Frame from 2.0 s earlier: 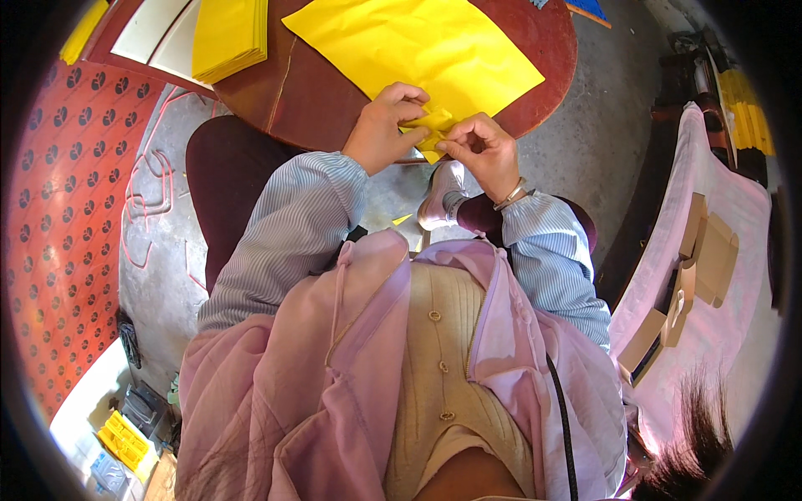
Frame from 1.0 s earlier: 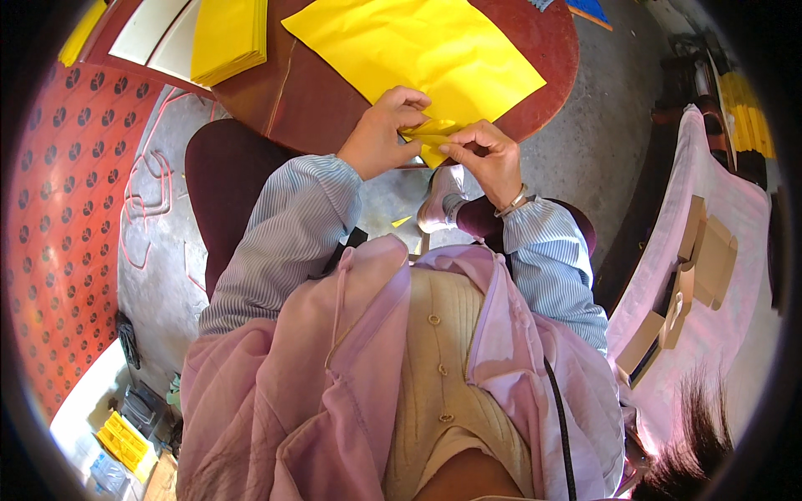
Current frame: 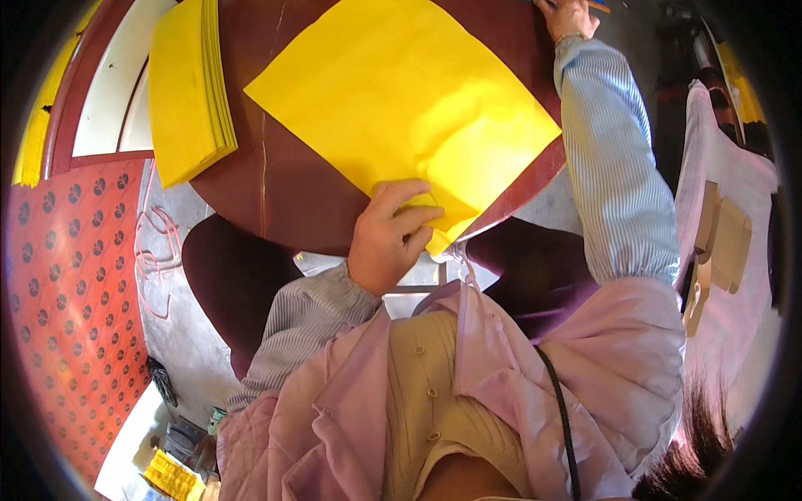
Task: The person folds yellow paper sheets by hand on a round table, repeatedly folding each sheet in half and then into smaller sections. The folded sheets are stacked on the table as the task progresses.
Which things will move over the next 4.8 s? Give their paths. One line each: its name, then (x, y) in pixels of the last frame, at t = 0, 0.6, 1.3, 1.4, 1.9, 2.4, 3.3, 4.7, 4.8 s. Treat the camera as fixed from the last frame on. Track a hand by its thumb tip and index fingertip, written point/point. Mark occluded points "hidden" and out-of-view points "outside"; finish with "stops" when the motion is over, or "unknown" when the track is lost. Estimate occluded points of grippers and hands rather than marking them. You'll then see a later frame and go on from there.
left hand: (421, 228)/(437, 211) (428, 198)/(420, 179) (419, 206)/(425, 183) (418, 209)/(424, 187) (422, 193)/(418, 182) (424, 200)/(421, 184) (425, 197)/(420, 185) (422, 205)/(423, 189) (423, 205)/(424, 189)
right hand: (539, 7)/outside (448, 242)/(449, 228) (452, 215)/(452, 209) (449, 214)/(451, 209) (449, 220)/(450, 212) stops

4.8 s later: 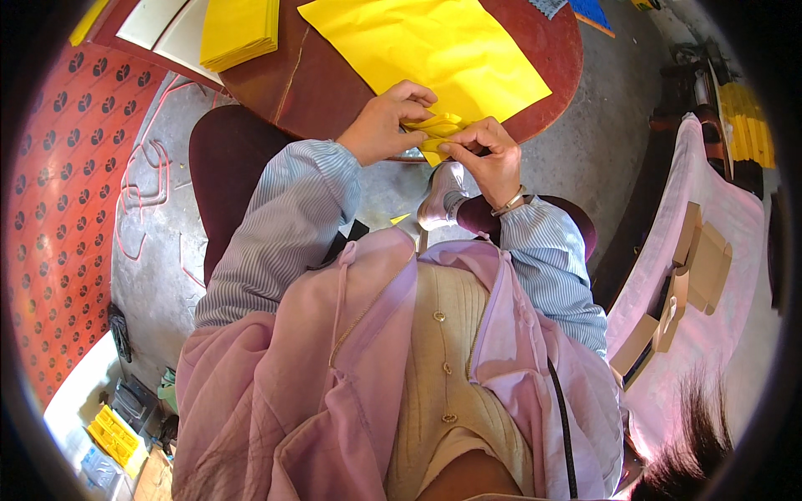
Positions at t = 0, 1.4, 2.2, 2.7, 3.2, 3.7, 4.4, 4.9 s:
yellow paper sheet with lengthwise folds: (430, 54) (430, 56) (437, 59) (447, 64) (447, 56) stops
flat yellow paper sheets: hidden hidden (508, 159) (465, 137) (435, 90) stops
left hand: (426, 133)/(429, 122) (418, 139)/(436, 124) (490, 155)/(492, 137) (381, 70)/(395, 60) (354, 44)/(335, 17) (348, 50)/(328, 14) (350, 53)/(323, 4) (349, 51)/(325, 5)
right hand: (444, 147)/(451, 139) (445, 151)/(450, 145) (503, 145)/(498, 123) (517, 143)/(508, 128) (529, 117)/(522, 123) (518, 121)/(550, 105) (514, 126)/(551, 106) (512, 127)/(554, 104)

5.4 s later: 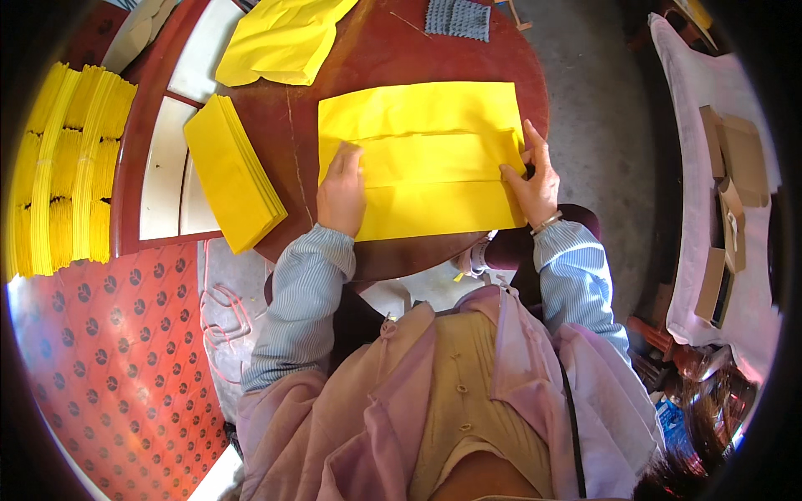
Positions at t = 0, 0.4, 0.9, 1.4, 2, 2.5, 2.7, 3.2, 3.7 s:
yellow paper sheet with lengthwise folds: (421, 138) (421, 137) (418, 131) (411, 119) (409, 112) (403, 191) (409, 187) (413, 174) (408, 179)
left hand: (366, 168)/(359, 148) (407, 162)/(370, 130) (398, 163)/(354, 133) (370, 145)/(335, 119) (373, 132)/(360, 136) (374, 176)/(394, 137) (389, 155)/(417, 123) (427, 166)/(439, 142) (437, 170)/(447, 143)
right hand: (504, 168)/(527, 125) (427, 170)/(423, 132) (480, 157)/(487, 123) (457, 150)/(474, 111) (453, 145)/(467, 107) (440, 117)/(441, 62) (459, 132)/(453, 108) (490, 131)/(498, 106) (507, 166)/(491, 149)

